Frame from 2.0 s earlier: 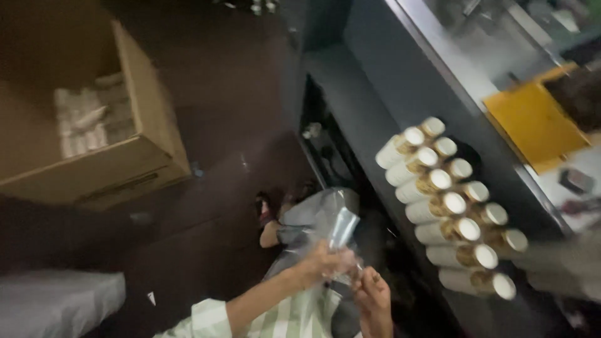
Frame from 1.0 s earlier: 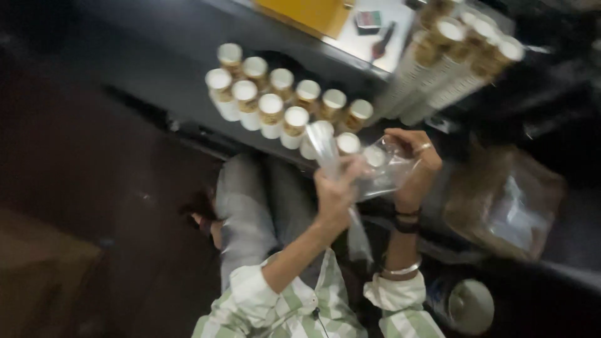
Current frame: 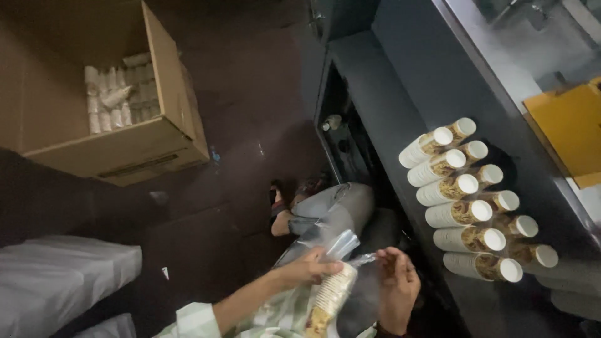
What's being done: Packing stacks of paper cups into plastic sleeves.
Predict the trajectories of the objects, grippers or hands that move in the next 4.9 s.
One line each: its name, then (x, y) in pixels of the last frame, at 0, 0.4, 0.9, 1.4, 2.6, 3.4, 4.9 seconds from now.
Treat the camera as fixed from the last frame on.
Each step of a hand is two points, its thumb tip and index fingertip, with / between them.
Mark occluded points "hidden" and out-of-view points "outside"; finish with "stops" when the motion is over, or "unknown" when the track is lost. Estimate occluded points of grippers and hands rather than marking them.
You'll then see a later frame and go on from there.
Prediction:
short paper cup stack: (331, 299) (282, 213) (85, 60) stops
short paper cup stack: (482, 267) (482, 267) (482, 267) (482, 267) (482, 267) (482, 267) (369, 282)
bundle of clear plastic sleeves: (338, 248) (249, 202) (345, 244) (363, 245) (366, 241) (348, 235) (372, 249)
clear plastic sleeve: (333, 293) (282, 213) hidden hidden hidden hidden hidden
clear plastic sleeve: hidden hidden hidden (355, 259) (350, 268) (360, 270) (358, 281)
left hand: (340, 267)/(339, 256) (259, 205)/(270, 202) (337, 258)/(349, 231) (349, 267)/(350, 256) (354, 257)/(357, 261) (353, 268)/(356, 266) (379, 279)/(379, 280)
right hand: (391, 256)/(377, 253) (377, 269)/(376, 256) (344, 266)/(345, 258) (356, 269)/(354, 272) (366, 269)/(360, 271) (375, 269)/(371, 259) (405, 283)/(402, 283)

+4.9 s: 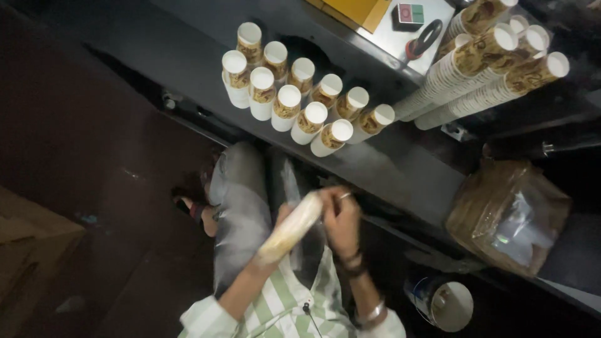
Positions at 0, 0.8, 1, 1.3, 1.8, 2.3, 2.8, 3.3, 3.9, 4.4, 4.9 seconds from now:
short paper cup stack: (291, 228) (266, 290) (235, 254) outside outside stops
bundle of clear plastic sleeves: (289, 188) (263, 210) (195, 219) (52, 286) (281, 202) (279, 205) (273, 203) (255, 203) (263, 230) (298, 244) (281, 144)
clear plastic sleeve: (291, 228) (282, 278) (242, 249) outside hidden hidden hidden hidden hidden hidden hidden
clear plastic sleeve: hidden hidden hidden hidden hidden (288, 228) (283, 219) (286, 223) (299, 232) (310, 264) (325, 145)
left hand: (311, 208)/(314, 206) (278, 243)/(290, 223) (207, 243)/(213, 232) (75, 262)/(75, 250) (287, 246)/(275, 200) (275, 226)/(276, 220) (282, 231)/(279, 222) (281, 227)/(286, 220) (286, 230)/(288, 231) (305, 257)/(297, 252) (316, 156)/(319, 150)
right hand: (320, 202)/(320, 203) (289, 226)/(278, 217) (288, 219)/(277, 200) (312, 190)/(296, 184) (285, 219)/(289, 221) (300, 209)/(302, 222) (301, 208)/(299, 212) (310, 215)/(295, 217) (313, 216)/(306, 225) (312, 267)/(304, 263) (341, 146)/(349, 130)

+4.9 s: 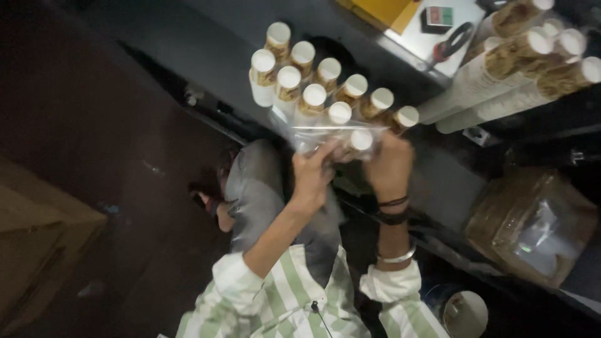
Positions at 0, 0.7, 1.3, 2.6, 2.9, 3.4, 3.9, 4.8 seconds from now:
short paper cup stack: (353, 146) (287, 292) (265, 269) outside stops
short paper cup stack: (333, 120) (333, 120) (333, 120) (333, 120) (333, 120) (333, 120) (333, 120) (351, 160)
bundle of clear plastic sleeves: (300, 139) (274, 233) (246, 215) (262, 206) (266, 203) (263, 213) (282, 241) (306, 152)
clear plastic sleeve: (343, 141) (287, 286) (274, 262) hidden hidden hidden hidden hidden
clear plastic sleeve: hidden hidden hidden (291, 224) (312, 226) (299, 228) (312, 249) (351, 159)
left hand: (334, 151)/(336, 146) (294, 242)/(294, 239) (244, 229)/(251, 221) (279, 226)/(286, 223) (284, 223)/(291, 225) (286, 233)/(292, 227) (310, 252)/(303, 241) (325, 163)/(329, 160)
right hand: (359, 143)/(367, 127) (293, 254)/(287, 264) (290, 229)/(286, 221) (300, 216)/(301, 211) (325, 216)/(323, 224) (312, 211)/(302, 205) (312, 251)/(309, 252) (350, 154)/(355, 150)

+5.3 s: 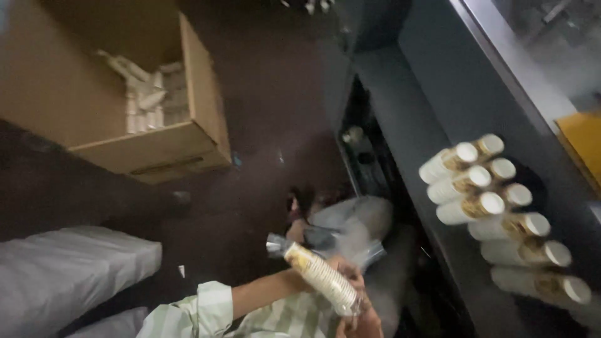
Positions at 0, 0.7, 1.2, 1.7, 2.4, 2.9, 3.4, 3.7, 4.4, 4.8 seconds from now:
short paper cup stack: (321, 277) (339, 306) (323, 280) (124, 98) (137, 93) (137, 93) hidden hidden hidden hidden
bundle of clear plastic sleeves: (366, 255) (370, 264) (321, 240) (320, 233) hidden hidden hidden hidden hidden hidden
clear plastic sleeve: (321, 277) (346, 300) (323, 280) hidden hidden hidden hidden hidden hidden hidden
clear plastic sleeve: hidden hidden hidden hidden (356, 271) (368, 285) (351, 281) (350, 269) (321, 318) (523, 333)
left hand: (351, 287)/(360, 283) (357, 295)/(358, 285) (318, 254)/(321, 247) (322, 246)/(324, 234) (363, 263)/(364, 263) (365, 268)/(367, 275) (357, 278)/(361, 277) (344, 276)/(346, 271) (330, 329)/(332, 324) (499, 312)/(494, 318)

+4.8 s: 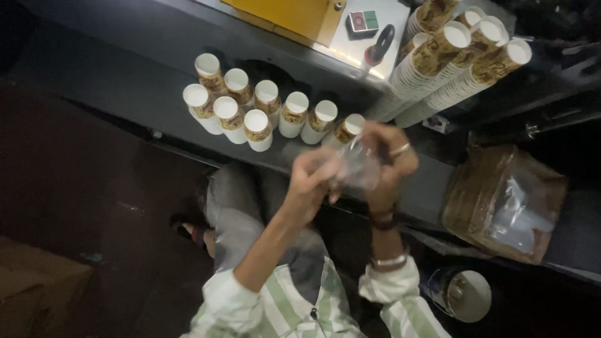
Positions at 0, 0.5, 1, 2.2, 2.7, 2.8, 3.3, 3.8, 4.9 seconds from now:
short paper cup stack: (346, 134) (279, 251) (244, 308) hidden hidden hidden hidden hidden hidden
long paper cup stack: hidden hidden hidden outside outside outside outside (223, 258) (281, 226)
clear plastic sleeve: (357, 164) (279, 251) (245, 301) hidden hidden hidden hidden hidden hidden
left hand: (334, 168)/(339, 172) (286, 221)/(292, 217) (245, 267)/(248, 259) (219, 206)/(230, 198) (274, 191)/(284, 190) (269, 188)/(277, 186) (270, 188)/(279, 185) (189, 205)/(205, 172) (265, 268)/(278, 213)
right hand: (359, 145)/(362, 133) (298, 219)/(299, 212) (258, 287)/(252, 291) (367, 228)/(370, 202) unknown

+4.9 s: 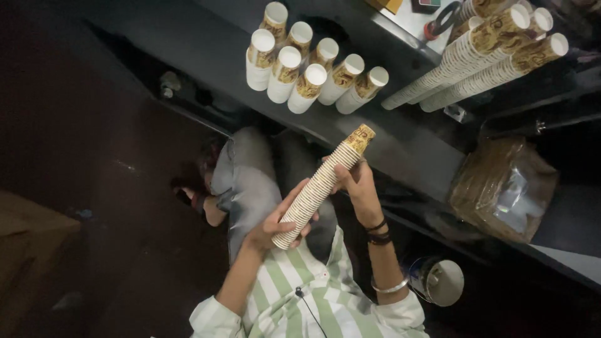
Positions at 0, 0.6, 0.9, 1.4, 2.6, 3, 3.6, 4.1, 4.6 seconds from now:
long paper cup stack: (322, 186) (289, 204) (286, 196) (295, 199) (284, 202) (285, 197) stops
short paper cup stack: hidden (361, 112) (331, 97) (321, 110) stops
short paper cup stack: hidden hidden hidden hidden (374, 139) (360, 135) (344, 123) (339, 128) (339, 128)
left hand: (293, 229)/(307, 181) (282, 214)/(297, 172) (279, 205)/(293, 169) (288, 198)/(305, 177) (280, 189)/(295, 188) (281, 189)/(294, 186) (275, 190)/(287, 186) stops
right hand: (339, 166)/(335, 155) (334, 133)/(348, 121) (322, 116)/(338, 104) (325, 160)/(319, 144) (351, 149)/(381, 131) (347, 138)/(374, 120) (331, 131)/(353, 117) (334, 144)/(362, 122) (347, 124)/(371, 100)

